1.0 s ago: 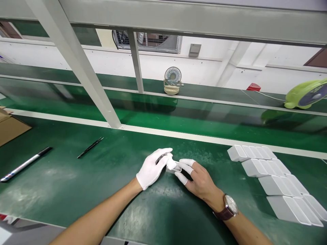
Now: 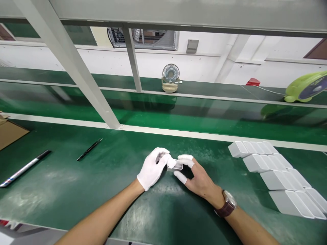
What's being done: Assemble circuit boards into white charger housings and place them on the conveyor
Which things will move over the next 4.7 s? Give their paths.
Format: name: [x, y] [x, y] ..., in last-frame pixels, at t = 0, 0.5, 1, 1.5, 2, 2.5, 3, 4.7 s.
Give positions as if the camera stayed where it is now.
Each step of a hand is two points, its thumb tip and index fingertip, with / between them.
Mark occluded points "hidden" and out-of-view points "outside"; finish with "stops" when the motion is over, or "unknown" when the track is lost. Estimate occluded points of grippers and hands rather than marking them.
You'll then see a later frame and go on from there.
white charger housing with plug and circuit board: [175, 165] [188, 159] [184, 166] [182, 160] [178, 169] [182, 168] [154, 123] [181, 110]
empty white charger housing: [235, 150] [235, 150] [235, 150] [235, 150] [235, 150] [235, 150] [235, 150] [213, 143]
left hand: [168, 154]/[168, 154] [179, 173]/[177, 151] [179, 170]/[178, 155] [179, 169]/[177, 153] [176, 170]/[170, 163] [173, 169]/[171, 162] [156, 123]/[151, 121] [234, 148]/[227, 149]
right hand: [179, 173]/[177, 162] [188, 159]/[182, 154] [185, 160]/[177, 163] [184, 165]/[181, 154] [187, 160]/[182, 151] [184, 161]/[178, 158] [184, 160]/[179, 157] unknown

